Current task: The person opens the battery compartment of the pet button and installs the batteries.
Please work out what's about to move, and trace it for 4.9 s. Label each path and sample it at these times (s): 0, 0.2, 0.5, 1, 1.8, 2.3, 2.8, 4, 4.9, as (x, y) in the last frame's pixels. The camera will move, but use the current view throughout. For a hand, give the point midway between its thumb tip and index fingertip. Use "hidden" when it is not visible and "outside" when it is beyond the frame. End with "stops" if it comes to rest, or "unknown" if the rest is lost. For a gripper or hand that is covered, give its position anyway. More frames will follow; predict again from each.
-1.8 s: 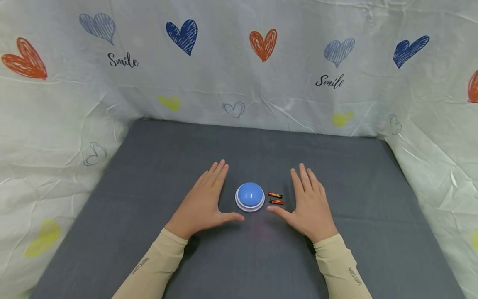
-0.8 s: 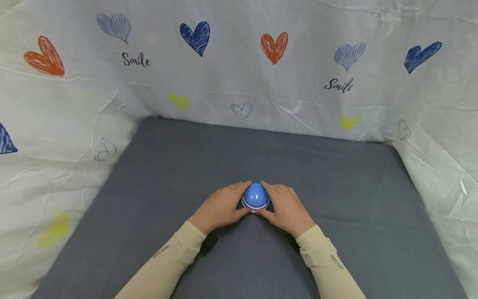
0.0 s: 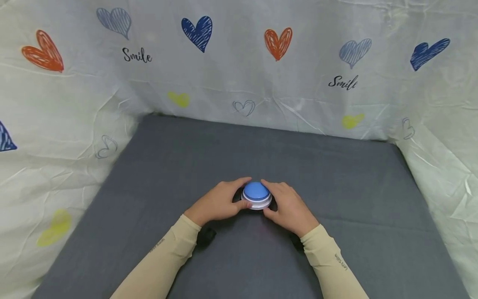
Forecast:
right hand: (248, 193) (248, 192) (249, 190) (246, 188) (247, 186) (249, 183) (250, 182) (241, 186) (244, 185)

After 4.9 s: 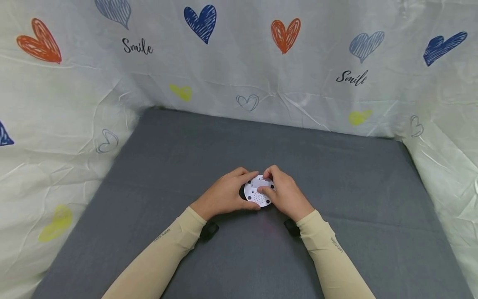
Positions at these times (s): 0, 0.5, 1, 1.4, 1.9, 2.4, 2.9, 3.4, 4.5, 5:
white battery cover: (260, 183) (258, 182) (258, 183) (258, 183) (258, 183) (258, 182) (307, 190) (332, 203) stops
red and black battery: hidden hidden hidden hidden hidden hidden (287, 193) (287, 193) (285, 192) (268, 181)
right hand: (247, 182) (245, 180) (247, 178) (249, 177) (248, 179) (250, 178) (293, 184) (315, 195) (269, 190) (254, 181)

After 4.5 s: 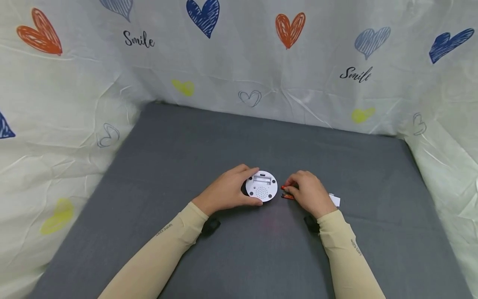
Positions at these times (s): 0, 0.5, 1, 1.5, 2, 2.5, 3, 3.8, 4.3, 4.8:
red and black battery: (286, 189) (269, 177) (261, 180) (263, 181) (262, 180) (263, 182) (262, 182) (263, 180) (263, 180) hidden
red and black battery: (288, 197) hidden hidden hidden hidden hidden hidden (285, 197) (287, 186) (261, 182)
right hand: (270, 187) (256, 178) (247, 178) (255, 173) (254, 177) (256, 181) (256, 180) (270, 195) (270, 187) (244, 183)

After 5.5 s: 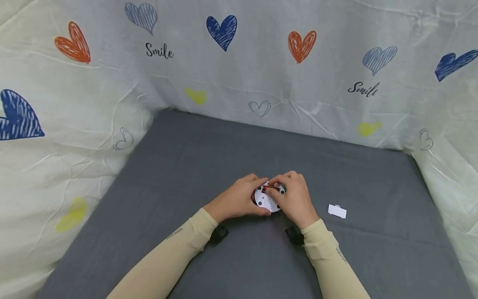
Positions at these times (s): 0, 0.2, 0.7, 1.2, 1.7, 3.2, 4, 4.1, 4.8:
white battery cover: (337, 212) (337, 212) (337, 212) (337, 212) (337, 212) (326, 210) (284, 187) (279, 188) (272, 189)
right hand: (253, 187) (254, 181) (254, 189) (254, 190) (259, 184) (310, 202) (271, 179) (266, 179) (259, 183)

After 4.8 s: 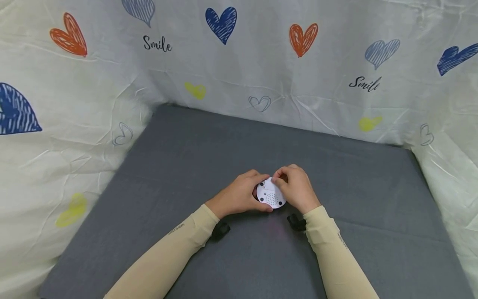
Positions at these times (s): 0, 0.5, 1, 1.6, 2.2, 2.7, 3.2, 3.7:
left hand: (256, 190) (257, 190) (257, 191) (257, 190) (251, 179) (250, 180) (251, 181) (251, 187)
right hand: (259, 178) (260, 179) (260, 179) (274, 189) (273, 186) (273, 188) (274, 186) (273, 190)

